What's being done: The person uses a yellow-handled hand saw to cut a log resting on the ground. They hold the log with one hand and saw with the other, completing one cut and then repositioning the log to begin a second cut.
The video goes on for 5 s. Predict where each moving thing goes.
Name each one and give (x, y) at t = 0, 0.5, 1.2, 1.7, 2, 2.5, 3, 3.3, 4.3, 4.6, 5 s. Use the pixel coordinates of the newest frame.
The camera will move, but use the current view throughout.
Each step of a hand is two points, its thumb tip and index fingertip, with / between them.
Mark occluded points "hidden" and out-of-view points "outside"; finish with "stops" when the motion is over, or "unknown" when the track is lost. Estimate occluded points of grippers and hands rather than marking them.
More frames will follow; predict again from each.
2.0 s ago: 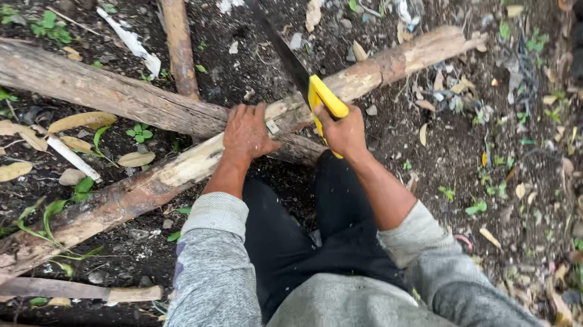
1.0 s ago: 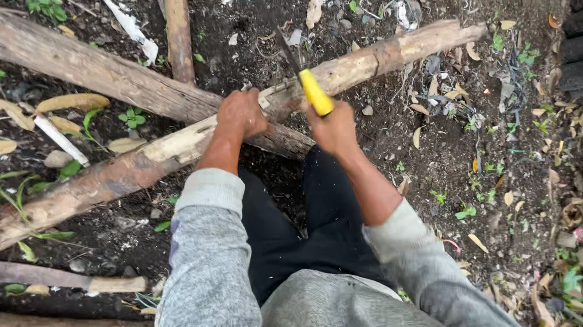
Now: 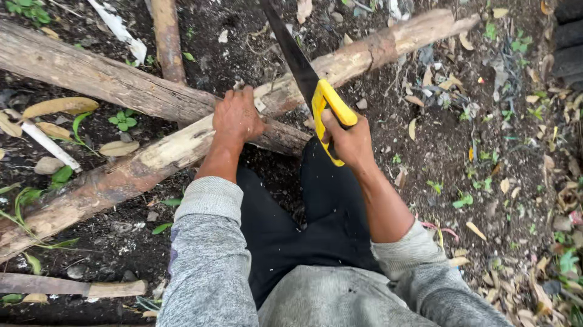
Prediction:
yellow-handled hand saw: (309, 84) (319, 124) (309, 107) (323, 142) (300, 91) (300, 93) (310, 121) (306, 110) (288, 67) (300, 84) (297, 79)
long pale log with peeling bark: (196, 139) (205, 143) (203, 149) (205, 147) (204, 147) (201, 150) (202, 151) (201, 148) (199, 149) (201, 150) (205, 151)
left hand: (270, 129)/(246, 96) (263, 127)/(251, 90) (262, 127)/(251, 94) (258, 123)/(253, 99) (262, 132)/(251, 103) (261, 134)/(251, 101) (256, 129)/(250, 99) (252, 122)/(250, 98) (265, 139)/(250, 101) (273, 137)/(251, 94) (269, 140)/(252, 100)
right hand: (325, 117)/(325, 123) (330, 158)/(337, 154) (327, 156)/(331, 151) (333, 178)/(335, 170) (314, 147)/(320, 147) (316, 148)/(322, 146) (325, 165)/(328, 159) (319, 157)/(325, 158) (289, 98)/(299, 99) (316, 133)/(320, 137) (312, 132)/(317, 132)

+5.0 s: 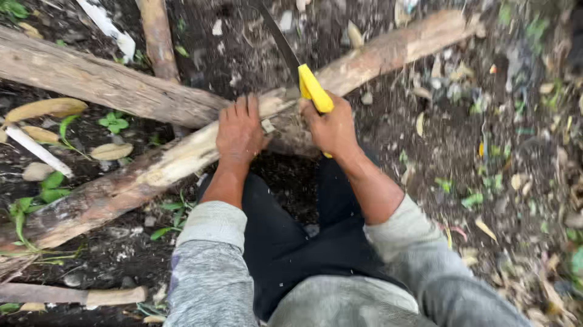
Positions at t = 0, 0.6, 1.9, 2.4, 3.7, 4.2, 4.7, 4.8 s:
yellow-handled hand saw: (297, 70) (316, 113) (296, 72) (312, 112) (293, 69) (298, 83) (315, 122) (350, 184)
right hand: (314, 127)/(319, 128) (333, 161)/(335, 153) (314, 130)/(320, 122) (329, 159)/(333, 159) (304, 121)/(312, 123) (315, 133)/(322, 139) (331, 169)/(332, 164) (351, 205)/(349, 190)

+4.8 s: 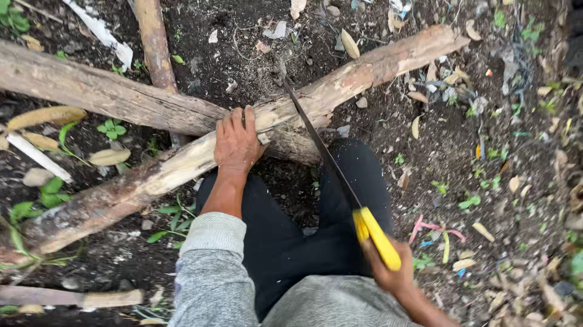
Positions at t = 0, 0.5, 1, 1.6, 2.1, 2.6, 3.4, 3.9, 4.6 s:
yellow-handled hand saw: (344, 186) (308, 79) (437, 169) (427, 171) (430, 166) (435, 141) (415, 154) (335, 122) (319, 123)
long pale log with peeling bark: (199, 155) (194, 154) (183, 153) (204, 147) (186, 160) (164, 147) (166, 155) (150, 150) (155, 152)
left hand: (265, 144)/(247, 105) (263, 141)/(244, 100) (270, 110)/(242, 89) (297, 127)/(265, 93) (273, 146)/(248, 97) (231, 139)/(232, 86) (228, 138)/(231, 97) (229, 139)/(221, 89) (233, 142)/(226, 94)
right hand: (345, 207)/(343, 193) (331, 121)/(333, 109) (443, 217)/(440, 216) (431, 220)/(431, 216) (433, 215)/(434, 209) (428, 161)/(431, 157) (422, 216)/(421, 205) (357, 183)/(363, 175) (335, 175)/(343, 173)

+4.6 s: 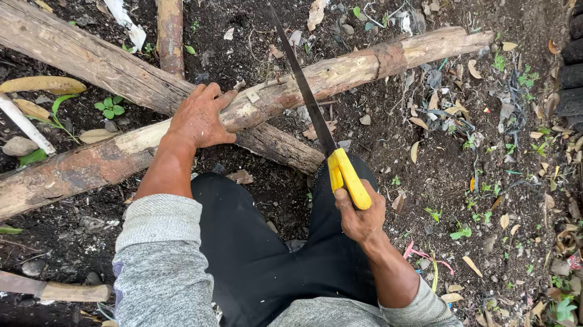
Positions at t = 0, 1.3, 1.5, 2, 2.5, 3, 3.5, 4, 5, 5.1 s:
yellow-handled hand saw: (323, 134) (324, 143) (330, 156) (337, 167) (338, 174) (330, 151) (304, 87) (297, 96) (317, 130) (342, 182)
long pale log with peeling bark: (153, 141) (166, 145) (165, 145) (164, 144) (163, 141) (162, 142) (161, 141) (149, 141) (157, 149) (160, 148)
left hand: (234, 143)/(234, 94) (237, 147)/(236, 98) (236, 147)/(231, 101) (238, 146)/(232, 99) (241, 144)/(231, 101) (240, 144)/(229, 100) (240, 145)/(228, 98) (240, 142)/(228, 95) (237, 148)/(227, 105) (240, 146)/(229, 103)
right hand: (334, 188)/(341, 188) (339, 195)/(344, 198) (343, 208)/(349, 211) (345, 202)/(347, 191) (341, 203)/(343, 192) (335, 180)/(339, 175) (319, 144)/(324, 147) (313, 165)/(317, 163) (332, 181)/(334, 181) (346, 206)/(345, 200)

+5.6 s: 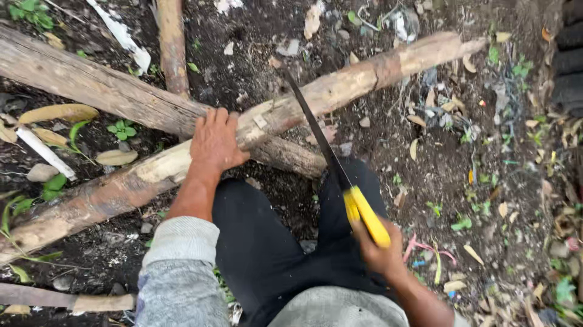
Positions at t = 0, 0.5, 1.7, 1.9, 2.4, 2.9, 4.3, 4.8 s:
yellow-handled hand saw: (340, 174) (321, 135) (355, 206) (300, 96) (310, 126) (337, 180) (299, 91) (321, 137)
right hand: (346, 203)/(346, 194) (335, 174)/(346, 167) (357, 229)/(357, 222) (315, 152)/(326, 155) (325, 179)/(329, 179) (348, 218)/(348, 212) (304, 124)/(308, 131) (334, 174)/(339, 173)

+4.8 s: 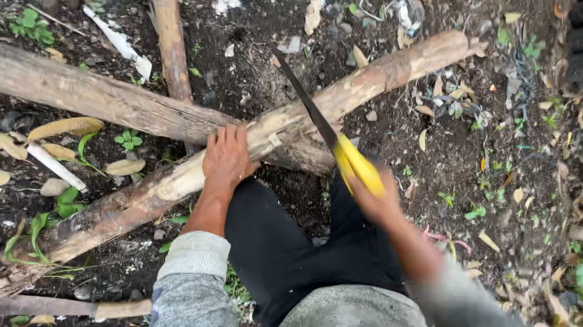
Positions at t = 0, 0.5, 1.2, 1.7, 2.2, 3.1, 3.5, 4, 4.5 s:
yellow-handled hand saw: (328, 134) (314, 112) (359, 202) (352, 182) (332, 145) (371, 208) (379, 212) (344, 142) (327, 141)
long pale log with peeling bark: (189, 175) (189, 178) (191, 182) (194, 182) (195, 179) (184, 172) (201, 163) (203, 166) (207, 175)
left hand: (257, 164)/(243, 126) (257, 167)/(240, 129) (257, 165)/(241, 131) (245, 153)/(243, 129) (254, 162)/(244, 132) (262, 166)/(235, 118) (277, 152)/(251, 111) (278, 159)/(258, 122) (276, 168)/(263, 132)
right hand: (343, 172)/(347, 170) (337, 165)/(341, 167) (365, 237)/(364, 224) (364, 222)/(363, 209) (350, 191)/(351, 185) (395, 277)/(394, 267) (402, 272)/(399, 270) (351, 198)/(358, 191) (347, 188)/(349, 189)

